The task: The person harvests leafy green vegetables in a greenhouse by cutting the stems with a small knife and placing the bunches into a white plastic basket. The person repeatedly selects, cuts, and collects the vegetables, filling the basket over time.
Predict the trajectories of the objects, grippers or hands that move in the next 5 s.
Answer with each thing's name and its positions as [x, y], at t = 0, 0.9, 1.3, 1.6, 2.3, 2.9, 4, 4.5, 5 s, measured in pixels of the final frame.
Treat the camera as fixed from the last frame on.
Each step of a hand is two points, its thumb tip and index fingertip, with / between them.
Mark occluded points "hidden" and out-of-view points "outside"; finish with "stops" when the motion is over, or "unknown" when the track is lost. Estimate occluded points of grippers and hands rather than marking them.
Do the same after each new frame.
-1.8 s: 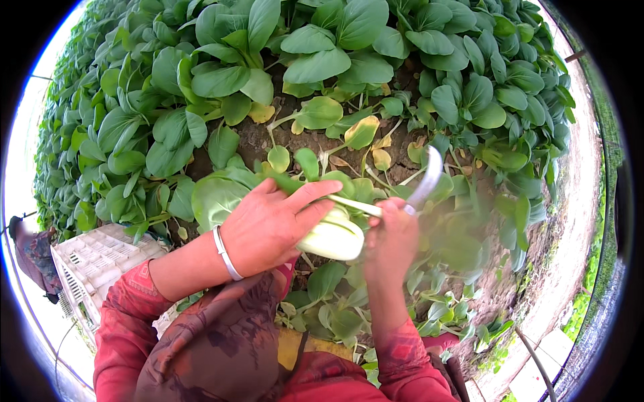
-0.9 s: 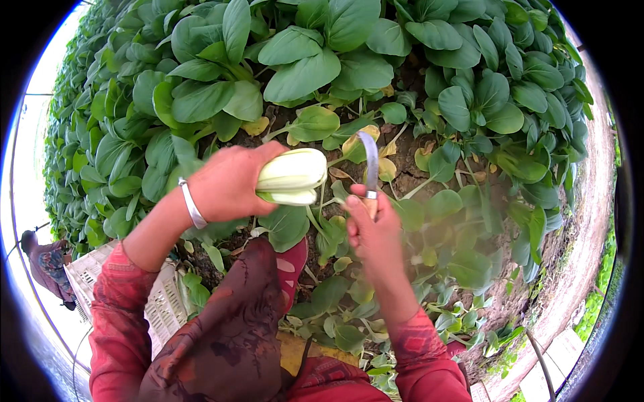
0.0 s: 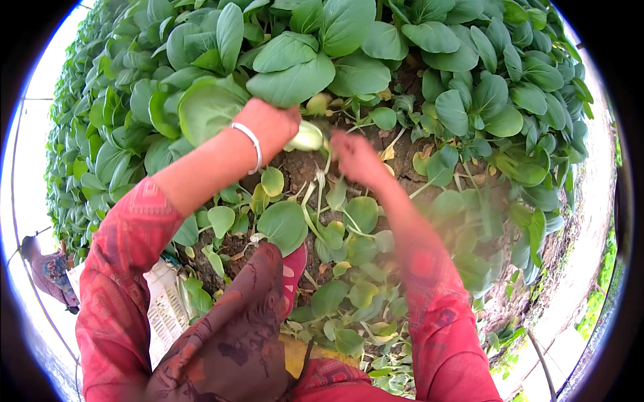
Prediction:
curved knife with wooden handle: [346, 112] [341, 82] [327, 69] [327, 69] [347, 84] [444, 208] [79, 331] [72, 306] hidden
bunch of bok choy: [252, 121] [257, 58] [245, 64] [248, 62] [243, 65] [234, 227] [141, 347] [146, 350] [151, 355]
left hand: [275, 129]/[282, 119] [284, 65]/[296, 54] [261, 67]/[263, 64] [264, 66]/[267, 64] [253, 83]/[259, 75] [255, 252]/[258, 236] [152, 365]/[121, 307] [137, 365]/[126, 308] [142, 366]/[124, 316]
right hand: [331, 145]/[327, 140] [342, 101]/[345, 91] [325, 84]/[334, 71] [325, 81]/[332, 67] [339, 107]/[353, 89] [326, 265]/[396, 192] [124, 368]/[101, 314] [112, 335]/[111, 305] [93, 358]/[75, 327]

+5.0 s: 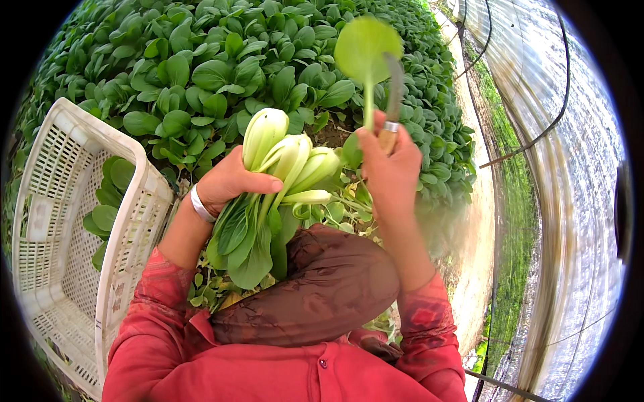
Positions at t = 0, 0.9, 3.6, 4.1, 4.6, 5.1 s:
curved knife with wooden handle: [392, 103] [383, 127] hidden [343, 230] [334, 219] [327, 183]
bunch of bok choy: [270, 191] [212, 189] [127, 232] [96, 208] hidden hidden
bunch of bok choy: hidden hidden hidden hidden [312, 105] [300, 93]
left hand: [280, 186]/[293, 148] [159, 171]/[203, 127] [128, 277]/[136, 250] [91, 247]/[91, 231] [291, 166]/[296, 158] [319, 109]/[330, 103]
right hand: [357, 132]/[364, 121] [356, 172]/[353, 145] [367, 244]/[369, 244] [338, 244]/[342, 239] [331, 234]/[333, 225] [324, 196]/[326, 189]

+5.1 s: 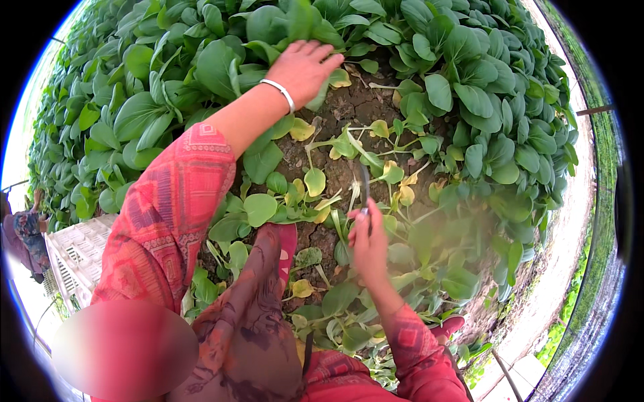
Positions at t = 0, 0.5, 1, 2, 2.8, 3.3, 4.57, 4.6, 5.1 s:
curved knife with wooden handle: [364, 191] [327, 91] [314, 94] [305, 99] [386, 125] [414, 215] [344, 248] [344, 249] [383, 204]
bunch of bok choy: [287, 55] [263, 66] [252, 79] [242, 89] [297, 130] [351, 228] [309, 247] [309, 248] [331, 275]
left hand: [321, 71]/[337, 55] [284, 75]/[286, 66] [276, 86]/[276, 85] [264, 95]/[264, 95] [302, 147]/[317, 123] [363, 250]/[378, 210] [331, 272]/[329, 232] [332, 273]/[330, 234] [337, 294]/[353, 262]
right hand: [360, 217]/[365, 198] [332, 107]/[332, 95] [318, 108]/[317, 94] [306, 112]/[310, 95] [355, 146]/[364, 134] [376, 247]/[394, 223] [354, 261]/[363, 247] [353, 261]/[363, 246] [373, 221]/[380, 214]

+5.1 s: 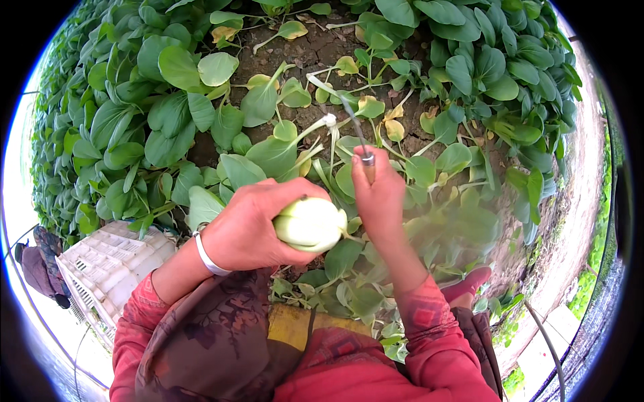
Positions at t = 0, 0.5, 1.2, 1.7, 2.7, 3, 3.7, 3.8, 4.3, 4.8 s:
curved knife with wooden handle: [361, 141] [361, 140] [247, 91] [244, 89] [276, 70] [401, 67] [318, 103] [309, 99] [321, 61] [215, 78]
bunch of bok choy: [287, 221] [192, 153] [164, 121] [170, 141] [193, 154] [220, 146] [221, 195] [222, 188] [187, 169] [171, 169]
left hand: [315, 249]/[323, 206] [237, 159]/[236, 110] [195, 131]/[197, 112] [206, 141]/[202, 116] [221, 171]/[212, 135] [214, 181]/[204, 151] [228, 234]/[258, 125] [232, 223]/[259, 129] [207, 172]/[203, 123] [155, 141]/[193, 119]
right hand: [353, 162]/[361, 153] [357, 164]/[364, 149] [256, 107]/[256, 93] [249, 100]/[248, 83] [254, 100]/[270, 93] [312, 108]/[362, 76] [258, 166]/[286, 130] [256, 162]/[281, 128] [277, 91]/[291, 81] [210, 111]/[219, 112]

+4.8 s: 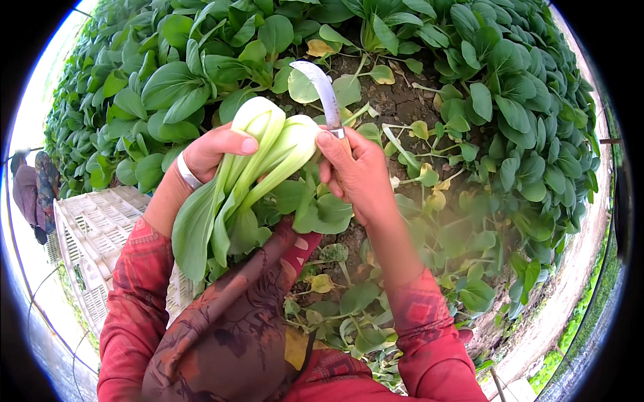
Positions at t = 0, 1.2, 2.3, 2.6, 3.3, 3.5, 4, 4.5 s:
curved knife with wooden handle: [328, 106] [284, 97] [277, 97] [282, 104] [458, 137] [382, 126] [305, 98] [246, 93]
bunch of bok choy: [247, 176] [196, 128] [193, 137] [189, 137] [275, 209] [275, 192] [205, 145] [181, 141]
left hand: [244, 142]/[279, 130] [228, 127]/[227, 104] [230, 136]/[226, 111] [223, 139]/[221, 111] [304, 254]/[332, 160] [290, 223]/[305, 133] [216, 131]/[234, 100] [210, 137]/[202, 105]
right hand: [316, 139]/[314, 138] [285, 114]/[291, 102] [276, 111]/[279, 104] [283, 120]/[289, 108] [395, 155]/[409, 154] [337, 162]/[345, 158] [307, 119]/[294, 128] [250, 104]/[252, 89]

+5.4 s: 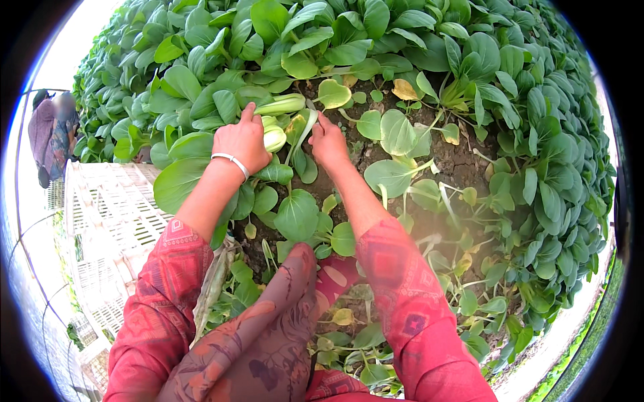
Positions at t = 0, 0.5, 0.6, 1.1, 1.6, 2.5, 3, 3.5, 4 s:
curved knife with wooden handle: [313, 109] [360, 123] [379, 131] [524, 229] [448, 367] [565, 280] [443, 254] hidden [101, 286]
bunch of bok choy: [229, 153] [252, 137] [258, 141] [251, 222] [233, 308] [237, 286] [247, 268] [228, 263] [218, 320]
left hand: [260, 152]/[252, 123] [278, 171]/[267, 128] [284, 177]/[267, 138] [278, 257]/[231, 240] [265, 313]/[219, 307] [267, 313]/[237, 305] [280, 294]/[234, 276] [215, 266]/[209, 189] [256, 372]/[192, 204]
right hand: [314, 126]/[315, 114] [349, 138]/[360, 127] [365, 153]/[374, 143] [482, 254]/[466, 233] [382, 398]/[411, 365] [460, 315]/[497, 271] [368, 296]/[398, 258] unknown

